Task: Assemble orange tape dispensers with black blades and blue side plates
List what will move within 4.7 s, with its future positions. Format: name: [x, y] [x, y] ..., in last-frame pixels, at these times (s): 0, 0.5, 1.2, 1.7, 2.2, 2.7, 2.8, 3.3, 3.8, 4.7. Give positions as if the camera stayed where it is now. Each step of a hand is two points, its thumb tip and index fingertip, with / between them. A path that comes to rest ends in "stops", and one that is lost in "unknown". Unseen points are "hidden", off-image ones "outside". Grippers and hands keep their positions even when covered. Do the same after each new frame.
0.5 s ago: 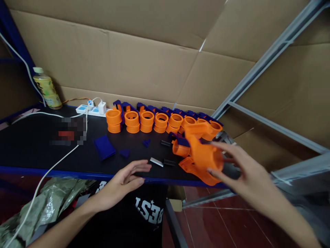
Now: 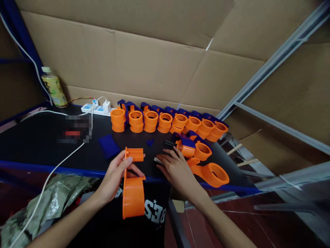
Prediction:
orange tape dispenser body: [133, 185] [133, 188] [133, 198] [128, 192] [127, 182] [127, 187] [127, 190] [121, 192] [119, 189] [125, 195]
serrated metal blade: [157, 161] [153, 160] [141, 160] [139, 155] [130, 148] [135, 151] [135, 153] [131, 152] [130, 150] [131, 153]
black plastic roller: [170, 144] [170, 144] [170, 144] [166, 143] hidden hidden hidden hidden hidden [139, 158]
black plastic roller: hidden hidden hidden hidden hidden hidden hidden [174, 179] [162, 143] hidden
left hand: [134, 155]/[139, 152] [141, 160]/[143, 160] [146, 166]/[147, 165] [139, 159]/[145, 160] [133, 153]/[137, 152] [137, 157]/[142, 158] [137, 158]/[142, 158] [134, 155]/[140, 155] [135, 155]/[140, 154] [139, 160]/[142, 155]
right hand: [160, 163]/[156, 158] [156, 159]/[156, 162] [146, 160]/[145, 162] [167, 143]/[164, 140] [175, 160]/[170, 153] [138, 228]/[138, 217] [137, 234]/[137, 226] [165, 177]/[165, 172] [161, 143]/[162, 139] [145, 160]/[140, 154]

